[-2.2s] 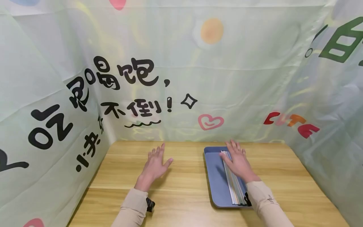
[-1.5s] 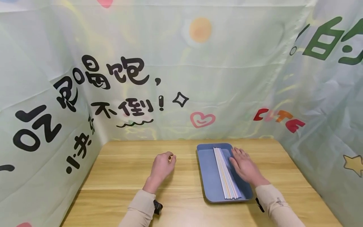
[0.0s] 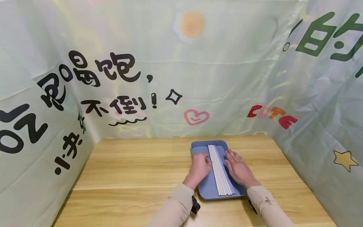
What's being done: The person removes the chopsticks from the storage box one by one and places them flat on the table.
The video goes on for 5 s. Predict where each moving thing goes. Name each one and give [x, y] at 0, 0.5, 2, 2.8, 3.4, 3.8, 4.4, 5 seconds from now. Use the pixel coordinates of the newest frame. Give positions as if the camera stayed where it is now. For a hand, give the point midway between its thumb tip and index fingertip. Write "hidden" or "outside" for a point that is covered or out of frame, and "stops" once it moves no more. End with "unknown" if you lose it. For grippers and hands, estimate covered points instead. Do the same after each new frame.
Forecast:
pale pink chopstick: hidden hidden [211, 170] [208, 165] [193, 163] [185, 167] [181, 171] [182, 171]
left hand: [213, 160] [213, 163] [211, 165] [210, 161] [196, 158] [188, 161] [184, 165] [185, 166]

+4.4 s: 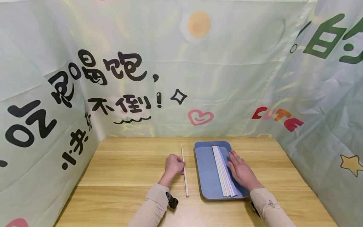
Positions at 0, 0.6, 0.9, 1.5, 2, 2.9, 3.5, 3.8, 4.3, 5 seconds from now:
left hand: [187, 165] [188, 166] [188, 167] [191, 159] [210, 154] [221, 164] [221, 166] [220, 167] [217, 168] [216, 168]

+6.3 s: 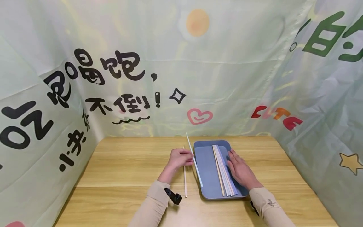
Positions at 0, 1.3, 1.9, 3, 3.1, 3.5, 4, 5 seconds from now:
light blue chopstick: [194, 159] [178, 169] stops
left hand: [196, 156] [181, 165] [182, 167] [213, 159] [216, 160] [222, 167] [222, 168] [220, 171]

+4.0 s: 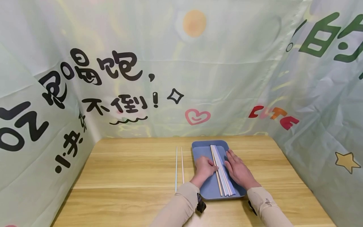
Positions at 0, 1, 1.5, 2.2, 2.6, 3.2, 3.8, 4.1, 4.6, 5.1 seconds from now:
pale orange chopstick: [216, 170] [214, 171] [213, 169] [209, 165] [195, 164] [176, 167] [169, 170] stops
left hand: [220, 168] [218, 171] [217, 168] [212, 163] [199, 161] [178, 165] [172, 168] stops

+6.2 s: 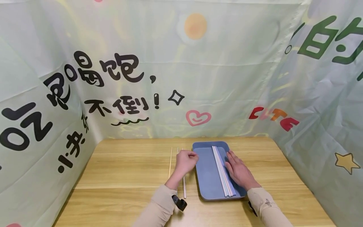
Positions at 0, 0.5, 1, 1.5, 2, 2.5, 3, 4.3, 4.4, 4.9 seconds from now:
pale pink chopstick: hidden hidden hidden [219, 171] [217, 171] [216, 171] [214, 168] [186, 163] [183, 162] [170, 165]
left hand: [201, 157] [217, 163] [221, 167] [222, 168] [219, 171] [219, 171] [219, 168] [190, 161] [186, 161] [173, 163]

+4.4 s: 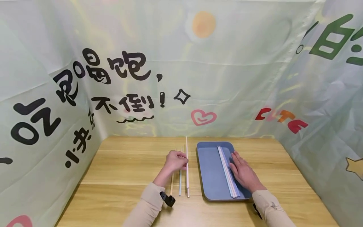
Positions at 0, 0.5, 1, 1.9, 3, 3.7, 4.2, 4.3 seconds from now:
pale pink chopstick: [187, 161] [174, 164] [165, 166] [166, 169] stops
left hand: [191, 160] [177, 162] [168, 166] [170, 168] [202, 157] [226, 170] [232, 177] [231, 176]

